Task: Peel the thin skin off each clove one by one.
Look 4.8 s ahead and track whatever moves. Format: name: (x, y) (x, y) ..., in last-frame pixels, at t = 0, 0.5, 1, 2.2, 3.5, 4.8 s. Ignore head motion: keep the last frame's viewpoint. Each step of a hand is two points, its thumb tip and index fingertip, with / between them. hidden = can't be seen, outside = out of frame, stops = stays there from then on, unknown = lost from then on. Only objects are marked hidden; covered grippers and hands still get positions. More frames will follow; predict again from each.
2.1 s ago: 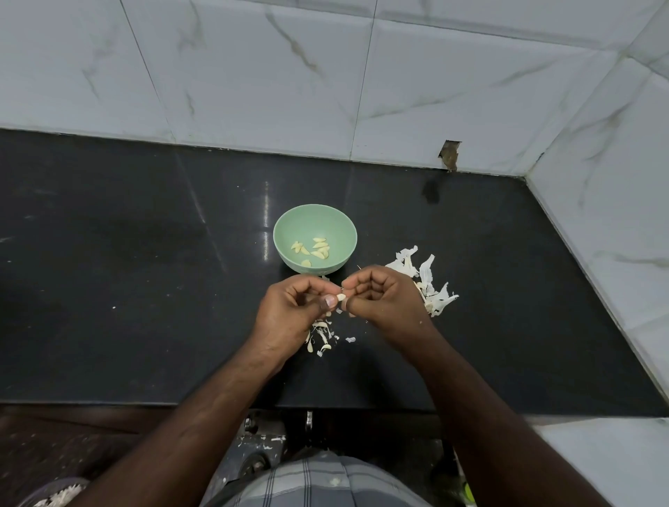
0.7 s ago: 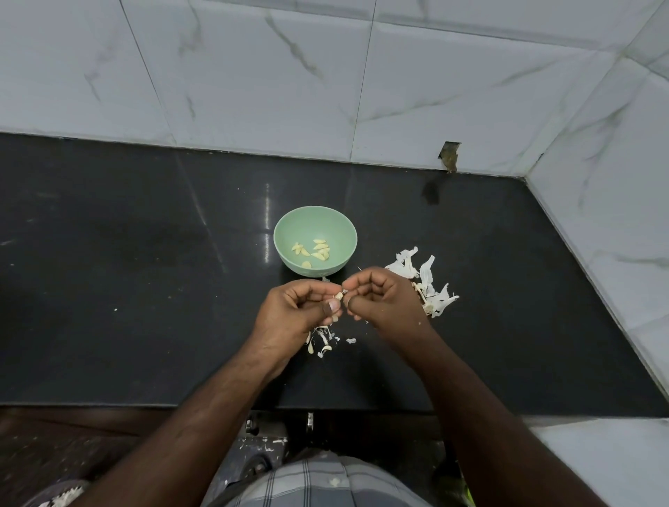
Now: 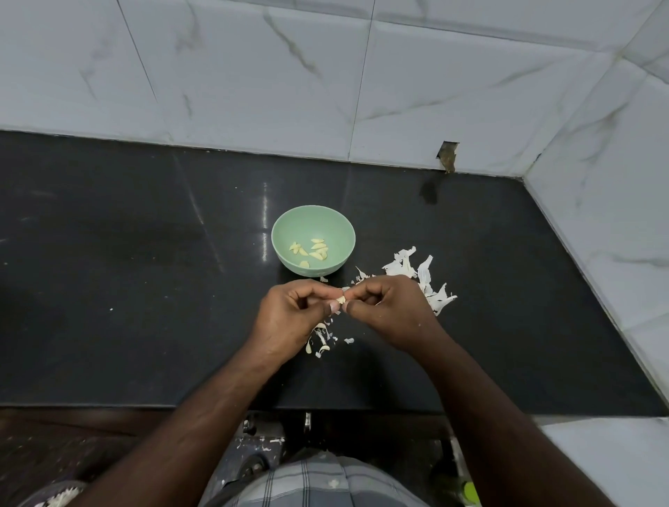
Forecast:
left hand: (337, 304)/(344, 294) (339, 304)/(344, 292) (331, 301)/(335, 289) (331, 296)/(331, 285) (327, 293)/(333, 288) (332, 301)/(335, 290)
right hand: (350, 302)/(343, 302) (344, 305)/(345, 308) (341, 293)/(340, 284) (346, 295)/(341, 295) (340, 299)/(339, 281) (341, 298)/(341, 284)

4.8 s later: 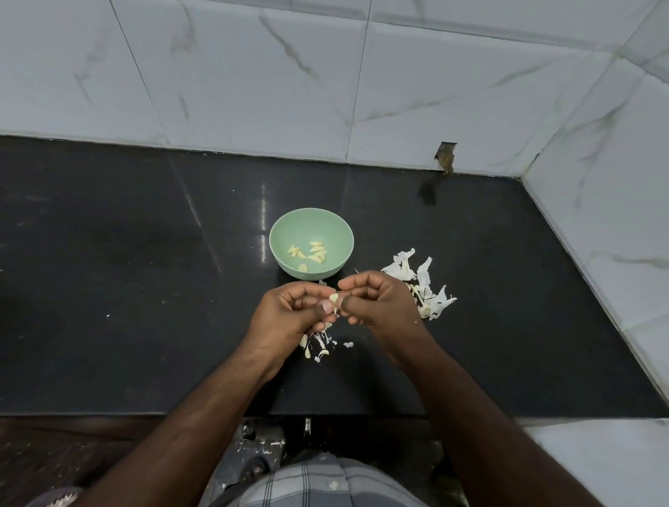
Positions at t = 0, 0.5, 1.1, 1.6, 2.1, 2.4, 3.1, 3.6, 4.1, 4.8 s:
small pale garlic clove: (334, 298) (332, 298) (327, 297) (323, 299) (327, 299) (329, 301) (352, 304) (347, 304) hidden hidden
left hand: (331, 305)/(334, 294) (331, 305)/(332, 293) (328, 301)/(327, 293) (320, 299)/(326, 291) (325, 302)/(325, 294) (320, 306)/(332, 294) (322, 304)/(327, 292) (338, 308)/(339, 305) (320, 324)/(336, 306) (328, 304)/(325, 287)
right hand: (340, 303)/(340, 288) (343, 300)/(339, 289) (333, 305)/(333, 303) (341, 300)/(340, 303) (332, 305)/(333, 309) (339, 311)/(334, 308) (351, 304)/(352, 289) (346, 303)/(349, 285) (335, 251)/(334, 232) (330, 307)/(328, 299)

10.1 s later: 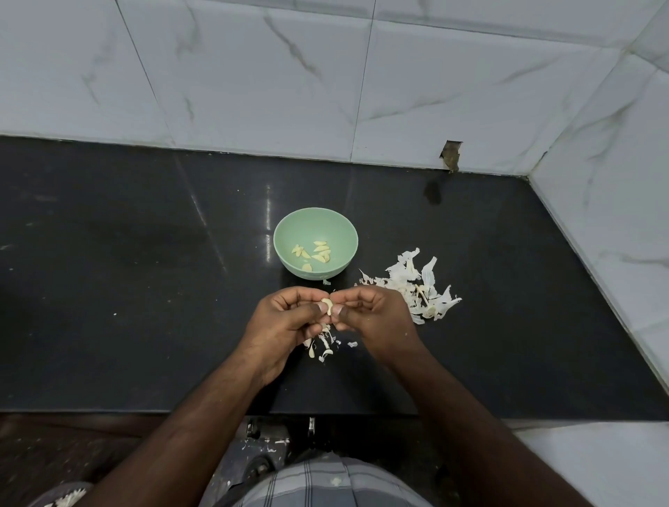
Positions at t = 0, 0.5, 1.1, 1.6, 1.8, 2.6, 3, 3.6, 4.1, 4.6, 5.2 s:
right hand: (331, 310)/(328, 299) (326, 315)/(329, 294) (341, 302)/(337, 293) (348, 297)/(341, 288) (339, 306)/(332, 283) (337, 315)/(336, 299) (338, 313)/(336, 294) (340, 312)/(340, 292) (337, 311)/(329, 295) (339, 310)/(337, 294) (345, 312)/(339, 294)

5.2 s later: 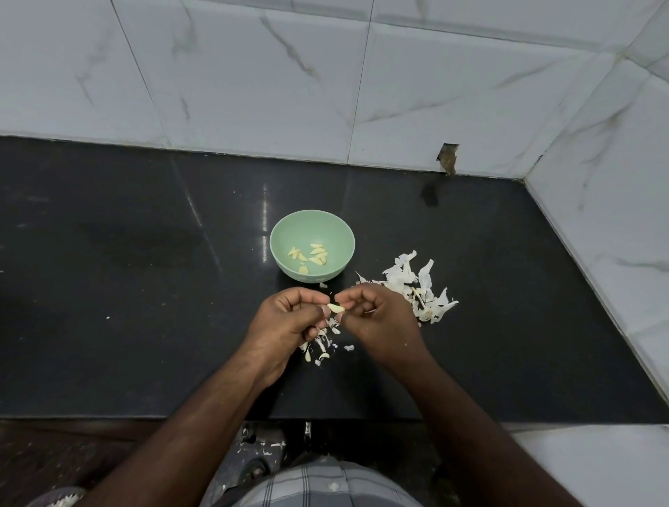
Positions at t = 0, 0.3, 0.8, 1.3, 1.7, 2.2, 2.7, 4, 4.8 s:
left hand: (327, 312)/(328, 303) (324, 313)/(331, 303) (329, 312)/(333, 305) (336, 311)/(339, 305) (333, 306)/(337, 305) (323, 293)/(331, 311) (334, 306)/(337, 310) (310, 327)/(313, 322) (308, 320)/(314, 315)
right hand: (341, 316)/(336, 298) (341, 320)/(333, 300) (348, 310)/(344, 295) (350, 312)/(344, 306) (341, 317)/(339, 304) (342, 310)/(340, 300) (354, 302)/(341, 303) (342, 320)/(338, 317) (325, 356)/(329, 361)

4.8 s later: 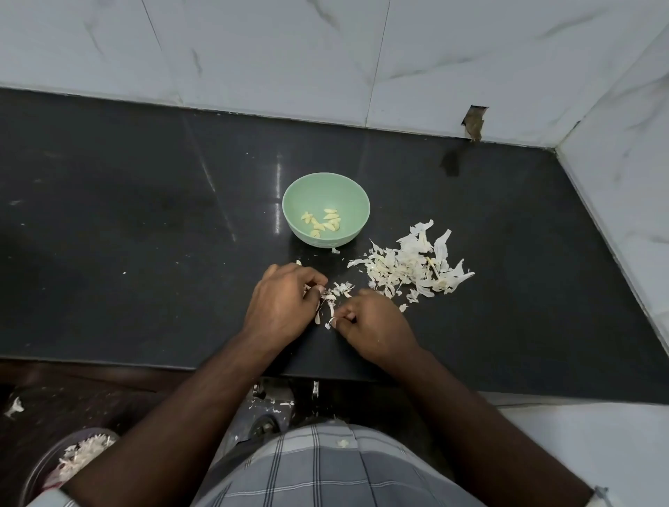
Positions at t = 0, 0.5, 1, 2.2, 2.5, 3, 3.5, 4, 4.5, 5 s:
thin small garlic clove: (333, 322) (342, 294) (352, 287) (355, 284) (358, 284) (354, 279) (361, 269) (360, 258) stops
left hand: (319, 284)/(326, 279) (342, 284)/(339, 292) (346, 286)/(348, 294) (351, 285)/(353, 286) (348, 280)/(348, 287) (350, 276)/(353, 284) (357, 272)/(360, 274) (353, 261)/(356, 256) (357, 268)/(366, 253) (359, 268)/(362, 250)
right hand: (335, 320)/(339, 325) (341, 303)/(346, 290) (355, 292)/(365, 279) (359, 284)/(367, 274) (360, 292)/(362, 276) (357, 282)/(356, 268) (364, 267)/(364, 277) (359, 265)/(354, 269) (361, 268)/(361, 265) (367, 264)/(358, 262)

